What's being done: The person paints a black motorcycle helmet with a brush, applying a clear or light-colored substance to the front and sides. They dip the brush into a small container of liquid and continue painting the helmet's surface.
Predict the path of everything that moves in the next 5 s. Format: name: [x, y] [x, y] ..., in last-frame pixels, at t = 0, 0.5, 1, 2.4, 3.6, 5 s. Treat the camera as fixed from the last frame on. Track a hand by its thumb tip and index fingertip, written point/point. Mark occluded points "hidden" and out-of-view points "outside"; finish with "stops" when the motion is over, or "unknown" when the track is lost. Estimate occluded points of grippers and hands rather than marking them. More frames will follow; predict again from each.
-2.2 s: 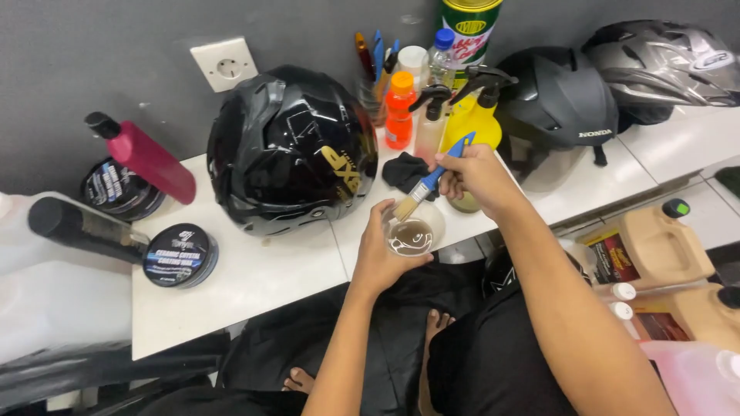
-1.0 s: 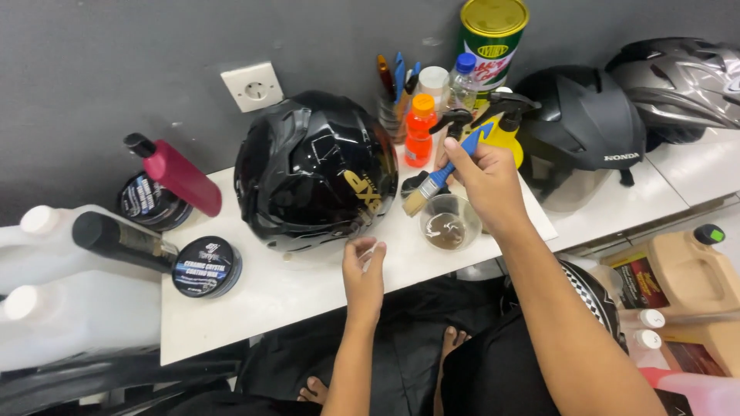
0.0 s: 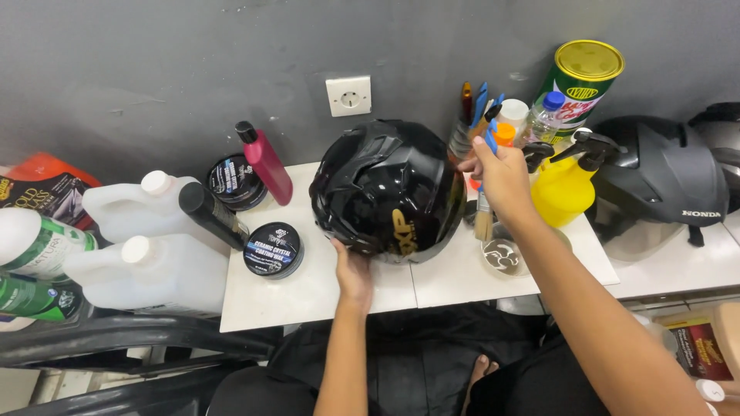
blue-handled paintbrush: [487, 185] [485, 192] [496, 198] [435, 249] [382, 208] [432, 252]
glossy black helmet with gold lettering: [387, 191] [385, 202] [393, 211] [397, 224] [385, 231] [389, 223]
left hand: [324, 230]/[350, 217] [314, 218]/[332, 217] [315, 211]/[334, 209] [412, 300]/[439, 294] [409, 304]/[406, 317] [403, 309]/[403, 308]
right hand: [476, 139]/[476, 175] [481, 149]/[481, 184] [479, 145]/[475, 190] [434, 272]/[429, 262] [373, 229]/[375, 218] [427, 277]/[426, 267]

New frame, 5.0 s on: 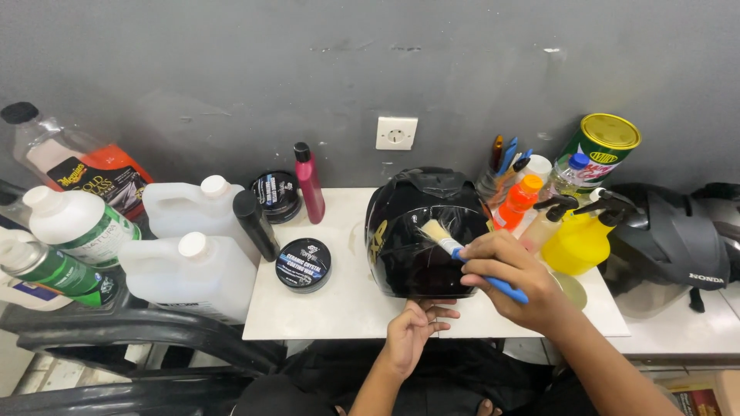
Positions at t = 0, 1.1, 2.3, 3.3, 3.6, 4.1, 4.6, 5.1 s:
blue-handled paintbrush: [471, 260] [508, 215] [465, 256] [482, 271] [472, 270] [483, 259] [489, 268] [507, 253]
left hand: [423, 321]/[422, 320] [423, 316]/[418, 323] [426, 312]/[436, 290] [428, 307]/[435, 291] [429, 305]/[435, 291] [429, 305]/[435, 287] stops
right hand: [464, 282]/[463, 273] [503, 221]/[500, 220] [453, 280]/[457, 265] [475, 285]/[472, 282] [467, 284]/[462, 279] [479, 276]/[476, 262] [482, 280]/[480, 274] [506, 258]/[505, 259]

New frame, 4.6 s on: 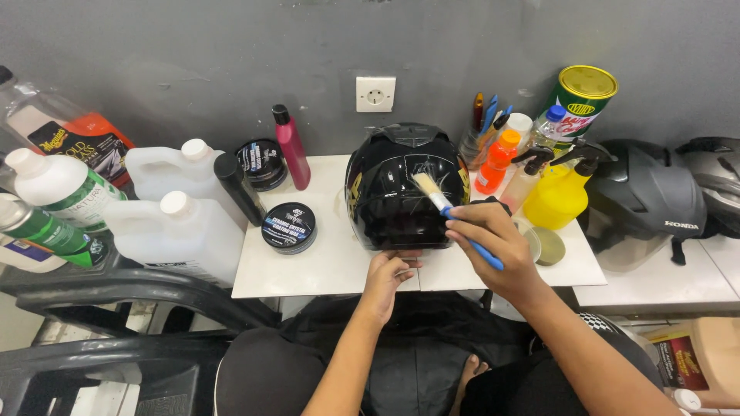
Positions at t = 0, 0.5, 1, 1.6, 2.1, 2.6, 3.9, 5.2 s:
blue-handled paintbrush: [456, 220] [474, 205] [457, 229] [455, 240] [446, 251] [452, 247] [470, 218] [478, 209]
left hand: [409, 265]/[415, 248] [407, 265]/[414, 248] [405, 264]/[412, 247] [405, 263]/[412, 247] [405, 263]/[413, 246] [405, 265]/[412, 246] [409, 282]/[416, 250] [413, 286]/[422, 246]
right hand: [449, 232]/[447, 225] [473, 210]/[473, 212] [452, 236]/[452, 238] [449, 246]/[451, 250] [441, 262]/[441, 266] [449, 254]/[449, 258] [468, 224]/[468, 225] [475, 211]/[477, 215]

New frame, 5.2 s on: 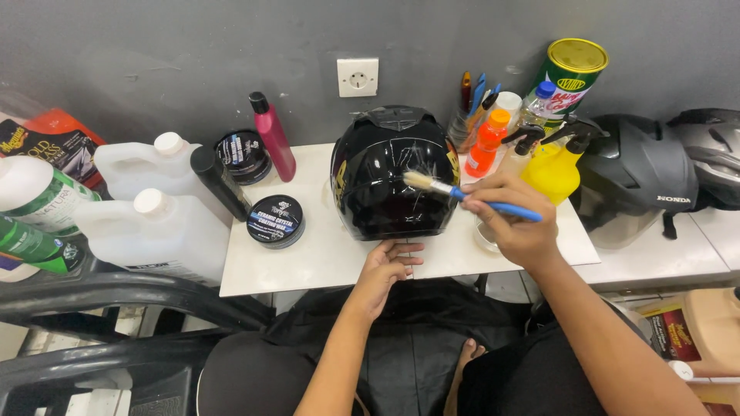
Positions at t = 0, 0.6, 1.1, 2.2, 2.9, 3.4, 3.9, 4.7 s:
blue-handled paintbrush: [468, 198] [458, 173] [461, 151] [479, 143] [468, 153] [467, 160] [483, 157] [473, 168]
right hand: [465, 200]/[467, 204] [458, 172]/[457, 174] [460, 148]/[457, 149] [478, 138]/[474, 142] [460, 156]/[459, 151] [464, 162]/[464, 157] [484, 151]/[477, 160] [469, 171]/[470, 162]

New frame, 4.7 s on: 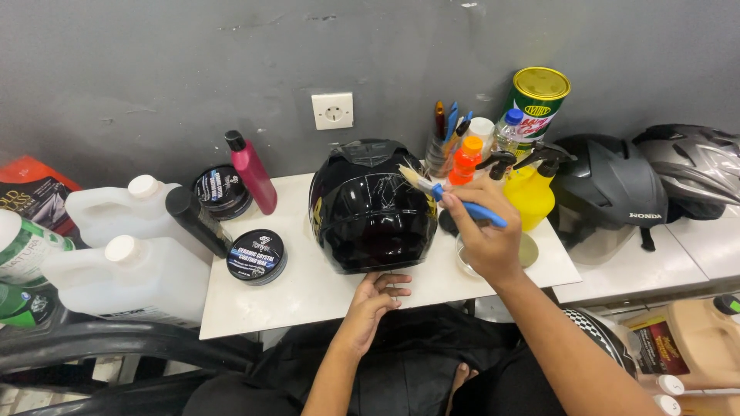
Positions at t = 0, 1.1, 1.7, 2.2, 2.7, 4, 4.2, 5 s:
blue-handled paintbrush: [449, 196] [467, 196] [451, 209] [448, 212] [456, 209] [435, 197] [452, 181] [451, 190]
left hand: [394, 303]/[398, 267] [413, 300]/[402, 270] [411, 294]/[397, 287] [410, 292]/[398, 288] [409, 292]/[398, 288] [412, 293]/[403, 283] stops
right hand: [444, 199]/[445, 191] [462, 188]/[458, 195] [448, 208]/[445, 206] [447, 212]/[443, 209] [455, 205]/[450, 206] [433, 203]/[433, 199] [449, 181]/[447, 179] [447, 191]/[446, 187]

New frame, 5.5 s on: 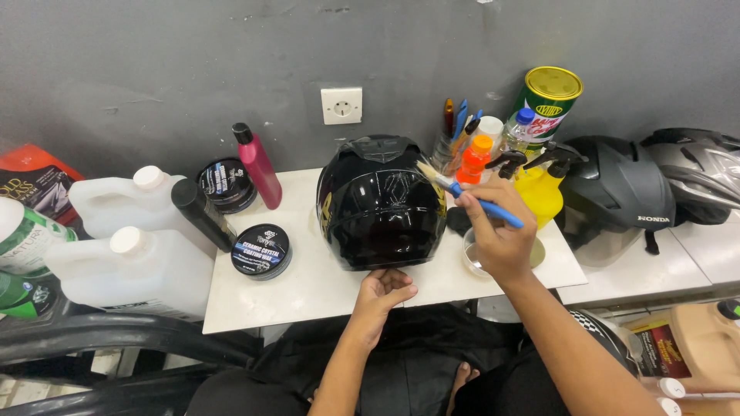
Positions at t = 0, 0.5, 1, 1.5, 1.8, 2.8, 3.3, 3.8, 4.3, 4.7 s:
blue-handled paintbrush: [466, 194] [470, 194] [449, 211] [460, 198] [459, 197] [461, 193] [439, 209] [436, 218] [435, 216] [421, 219]
right hand: [463, 196]/[462, 195] [462, 191]/[462, 193] [443, 222]/[446, 217] [459, 200]/[456, 197] [458, 200]/[456, 197] [451, 197]/[455, 193] [434, 216]/[436, 211] [431, 228]/[435, 220] [430, 226]/[431, 221] [417, 235]/[415, 226]

